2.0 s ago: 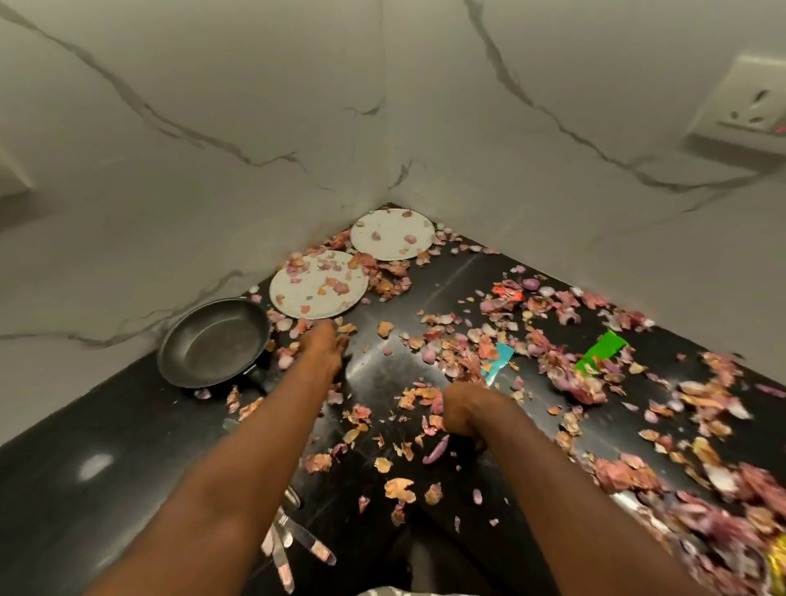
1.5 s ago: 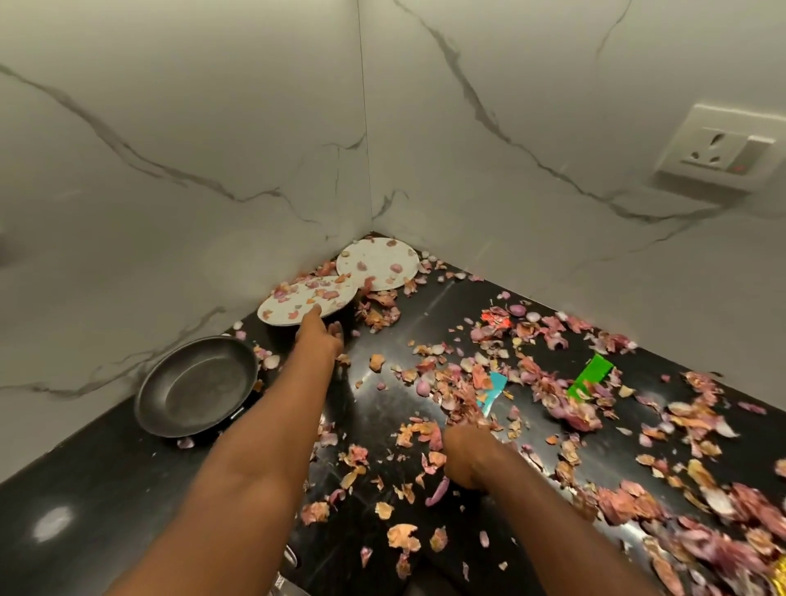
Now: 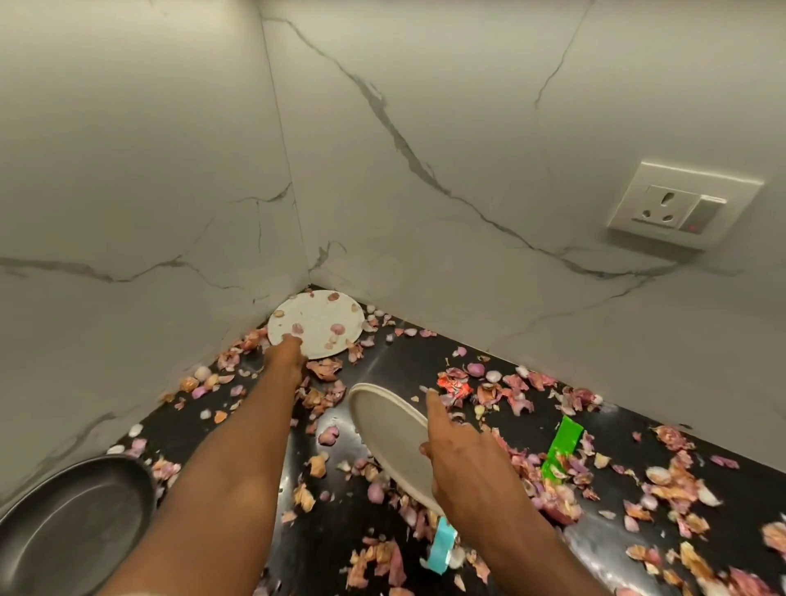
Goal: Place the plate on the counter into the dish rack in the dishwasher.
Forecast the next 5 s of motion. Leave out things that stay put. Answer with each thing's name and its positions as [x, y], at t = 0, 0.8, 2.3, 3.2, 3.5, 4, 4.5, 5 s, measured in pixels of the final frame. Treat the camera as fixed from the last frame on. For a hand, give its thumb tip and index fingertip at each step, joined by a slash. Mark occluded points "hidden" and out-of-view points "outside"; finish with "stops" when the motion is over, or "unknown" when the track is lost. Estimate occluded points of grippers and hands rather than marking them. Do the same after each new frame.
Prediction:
white plate: [395, 442] [413, 451] outside hidden hidden hidden hidden hidden
white plate: [316, 323] [334, 331] outside hidden hidden hidden hidden outside
left hand: [300, 339]/[285, 342] [334, 326]/[324, 331] outside unknown
right hand: [432, 451]/[430, 378] [442, 460]/[444, 414] outside unknown

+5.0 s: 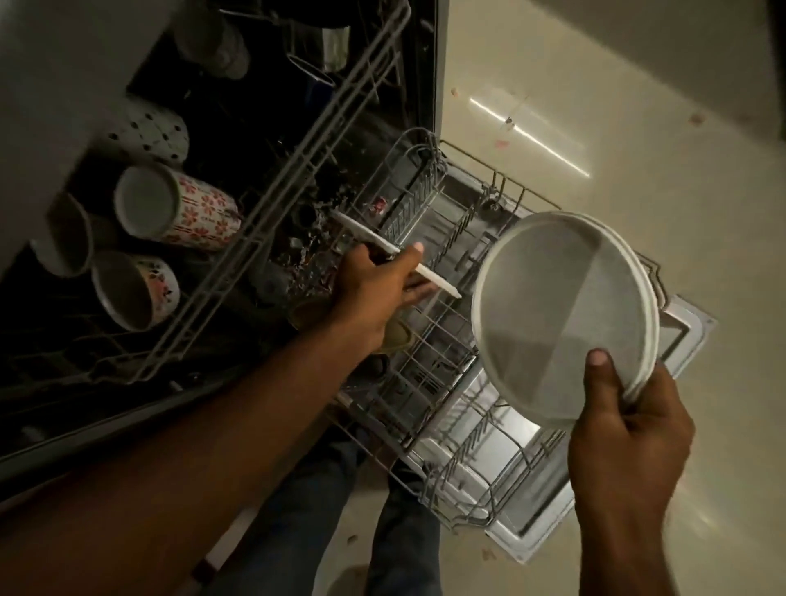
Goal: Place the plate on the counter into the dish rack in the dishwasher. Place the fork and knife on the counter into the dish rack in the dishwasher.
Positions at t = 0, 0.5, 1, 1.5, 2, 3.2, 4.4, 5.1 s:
white plate: [564, 317] [557, 276] [462, 168] [412, 202] [422, 212] [422, 212] hidden hidden
left hand: [418, 250]/[400, 251] [438, 241]/[421, 250] [441, 278]/[430, 287] [415, 288]/[412, 298] [403, 322]/[400, 333] unknown
right hand: [605, 357]/[603, 345] [597, 320]/[596, 304] [502, 190]/[505, 165] [452, 243]/[445, 221] [455, 323]/[454, 307] unknown

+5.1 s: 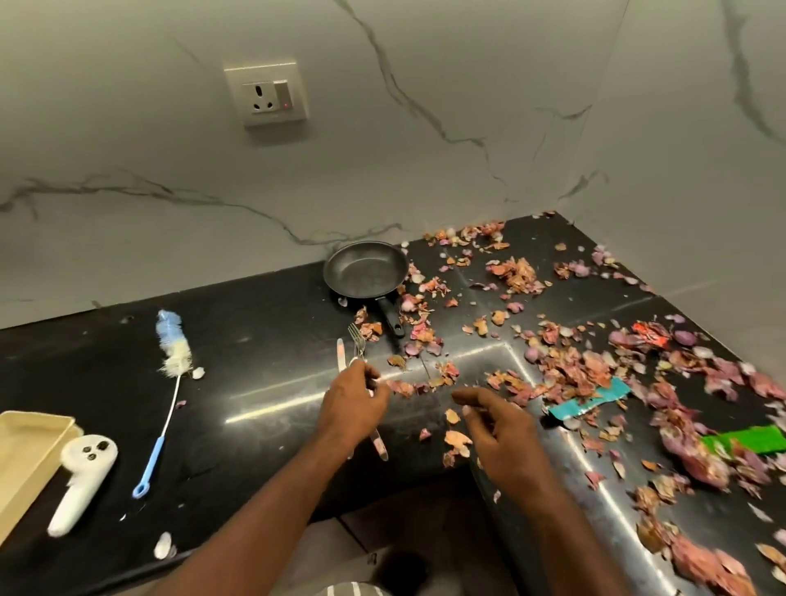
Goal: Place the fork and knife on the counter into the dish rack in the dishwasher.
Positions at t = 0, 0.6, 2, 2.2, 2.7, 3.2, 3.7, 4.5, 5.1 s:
bunch of metal forks and knives: [355, 383] [353, 383] [338, 369] [329, 359] [315, 337] [372, 352] [412, 406] [477, 383] outside
left hand: [388, 381]/[378, 375] [338, 381]/[343, 396] [348, 347]/[361, 369] [339, 338]/[363, 347] [305, 323]/[313, 328] [406, 339]/[394, 367] [454, 411]/[441, 440] [496, 381]/[503, 390] outside
right hand: [465, 411]/[451, 394] [349, 391]/[382, 375] [346, 380]/[345, 372] [343, 366]/[339, 355] [448, 302]/[435, 298] [490, 297]/[452, 297] [451, 327]/[415, 357] [465, 428]/[469, 431] outside

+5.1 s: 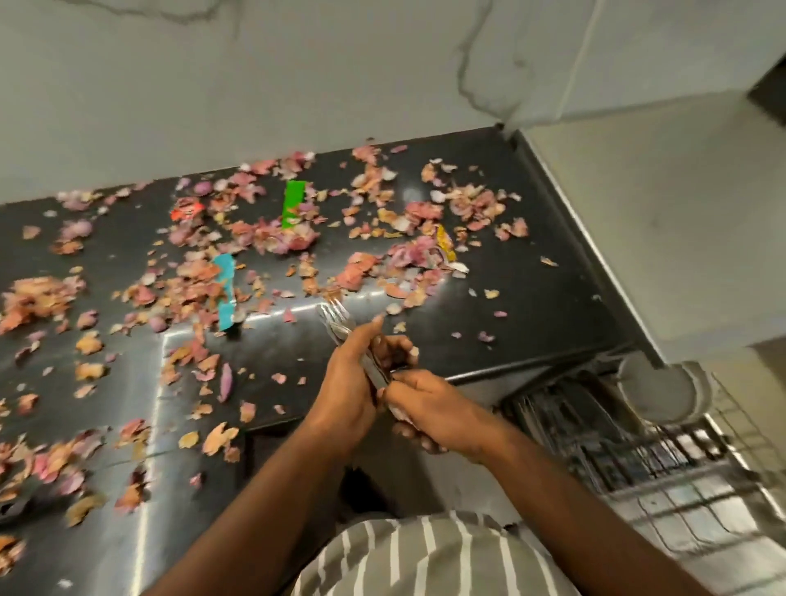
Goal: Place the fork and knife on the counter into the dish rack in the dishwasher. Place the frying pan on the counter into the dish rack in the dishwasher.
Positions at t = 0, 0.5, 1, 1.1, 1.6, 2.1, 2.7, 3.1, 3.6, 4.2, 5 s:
bunch of metal forks and knives: [368, 361] [686, 433] [782, 452] outside outside [705, 470] [671, 450] [683, 444] [683, 444] hidden hidden
left hand: [382, 323]/[408, 345] [637, 411]/[657, 418] [723, 451]/[735, 461] [747, 457]/[754, 469] [724, 484]/[730, 491] [673, 470]/[663, 467] [636, 460]/[633, 463] [647, 465]/[644, 469] [704, 487]/[702, 486] outside [435, 341]/[435, 332]
right hand: [381, 388]/[387, 408] [639, 437]/[658, 489] [727, 486]/[693, 477] [741, 491]/[724, 475] [723, 489]/[731, 480] [643, 483]/[640, 475] [631, 451]/[626, 457] [644, 466]/[640, 465] [710, 489]/[704, 476] [784, 384]/[772, 369] [435, 340]/[424, 334]

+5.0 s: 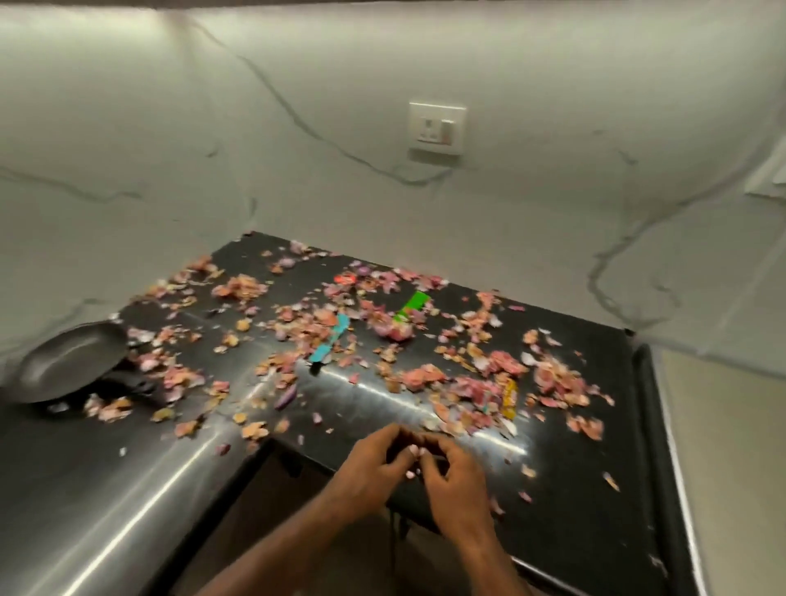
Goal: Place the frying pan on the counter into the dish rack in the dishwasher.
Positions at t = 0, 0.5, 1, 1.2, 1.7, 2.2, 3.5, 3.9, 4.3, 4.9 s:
black frying pan with teal underside: [69, 361] [69, 361] [69, 361] [69, 361] [48, 360] [86, 325] [455, 385] [614, 501] outside hidden
left hand: [417, 447]/[422, 441] [314, 406]/[319, 395] [229, 401]/[231, 392] [180, 390]/[180, 384] [129, 378]/[135, 378] [145, 360]/[157, 356] [370, 506]/[378, 500] outside outside outside
right hand: [420, 449]/[413, 437] [331, 395]/[321, 387] [271, 385]/[258, 379] [255, 367]/[242, 359] [251, 352]/[237, 348] [263, 343]/[249, 340] [399, 433]/[397, 440] [516, 554]/[509, 563] outside outside

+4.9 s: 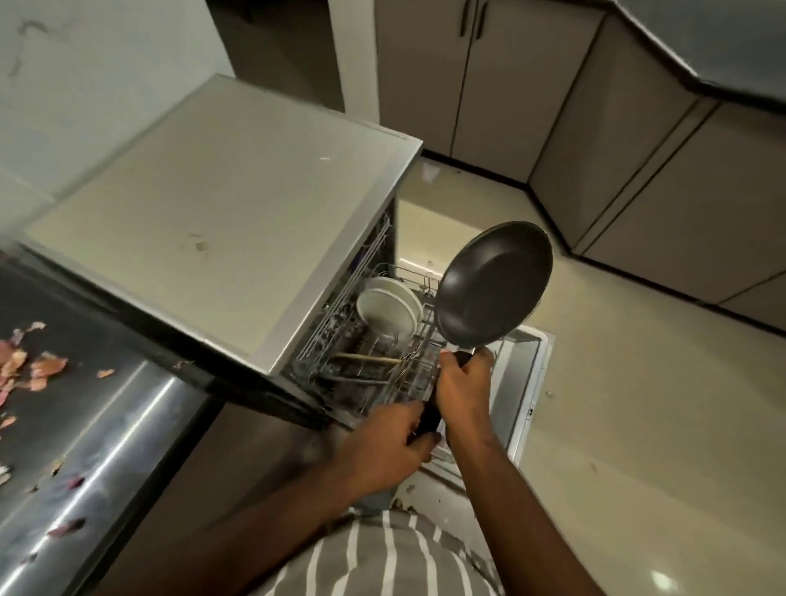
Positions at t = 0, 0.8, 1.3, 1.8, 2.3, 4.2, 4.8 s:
black frying pan with teal underside: [493, 284] [484, 313] [489, 346] [461, 337] [456, 351] [341, 301] [341, 301]
left hand: [438, 437]/[436, 429] [442, 398]/[446, 405] [447, 413]/[453, 415] [435, 418]/[443, 421] [433, 420]/[440, 420] [406, 398]/[409, 392] [480, 416]/[481, 419]
right hand: [445, 354]/[453, 345] [472, 357]/[449, 365] [470, 384]/[471, 388] [452, 377]/[462, 373] [442, 389]/[456, 388] [373, 337]/[376, 327] [522, 425]/[533, 423]

